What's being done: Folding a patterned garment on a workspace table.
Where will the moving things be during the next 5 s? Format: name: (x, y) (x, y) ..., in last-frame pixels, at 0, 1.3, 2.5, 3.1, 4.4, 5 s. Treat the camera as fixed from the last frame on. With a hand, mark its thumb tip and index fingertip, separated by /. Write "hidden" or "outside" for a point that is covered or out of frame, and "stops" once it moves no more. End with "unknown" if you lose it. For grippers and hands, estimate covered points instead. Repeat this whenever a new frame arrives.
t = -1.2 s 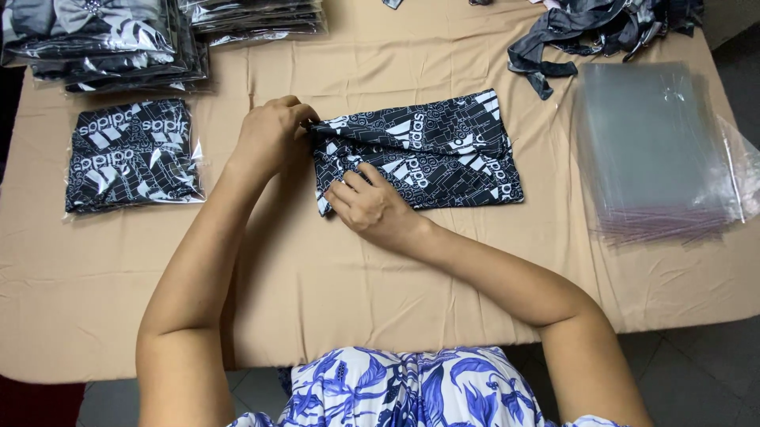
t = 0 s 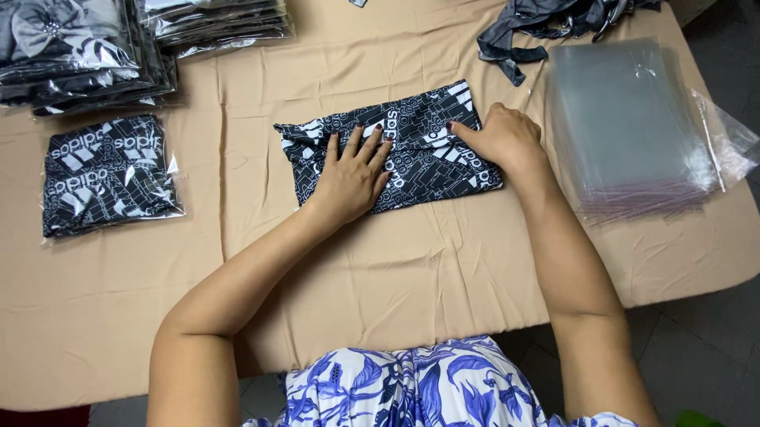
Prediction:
black and white adidas-print garment: (394, 152) (343, 166) (336, 167) (336, 157) (324, 120) (379, 124)
left hand: (390, 172)/(390, 143) (267, 96)/(324, 91) (338, 173)/(335, 135) (362, 219)/(361, 162) (291, 95)/(302, 96) (343, 110)/(342, 107)
right hand: (453, 123)/(490, 128) (313, 138)/(306, 97) (345, 165)/(344, 128) (377, 200)/(369, 161) (374, 116)/(371, 89) (399, 89)/(408, 72)

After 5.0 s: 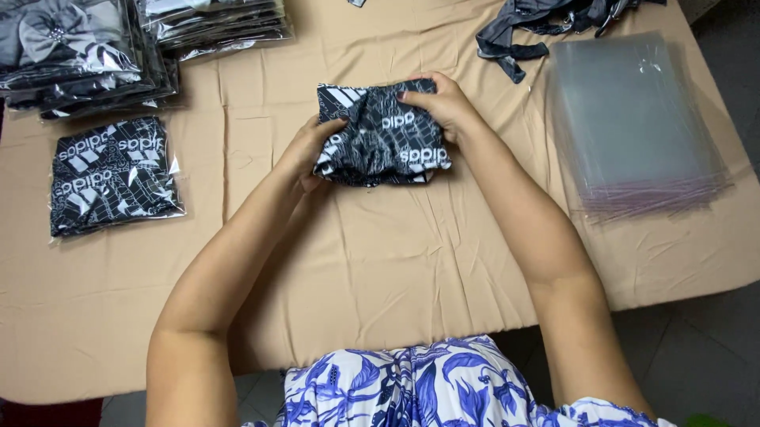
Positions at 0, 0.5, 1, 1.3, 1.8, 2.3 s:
black and white adidas-print garment: (381, 133) (395, 133) (395, 138) stops
left hand: (345, 120)/(344, 117) (353, 133)/(328, 103) (347, 147)/(322, 160) (358, 156)/(339, 177) (345, 158)/(340, 153) (344, 156)/(335, 140)
right hand: (400, 97)/(409, 80) (419, 95)/(430, 73) (443, 133)/(461, 152) (444, 143)/(458, 154) (450, 145)/(454, 135) (450, 148)/(456, 128)

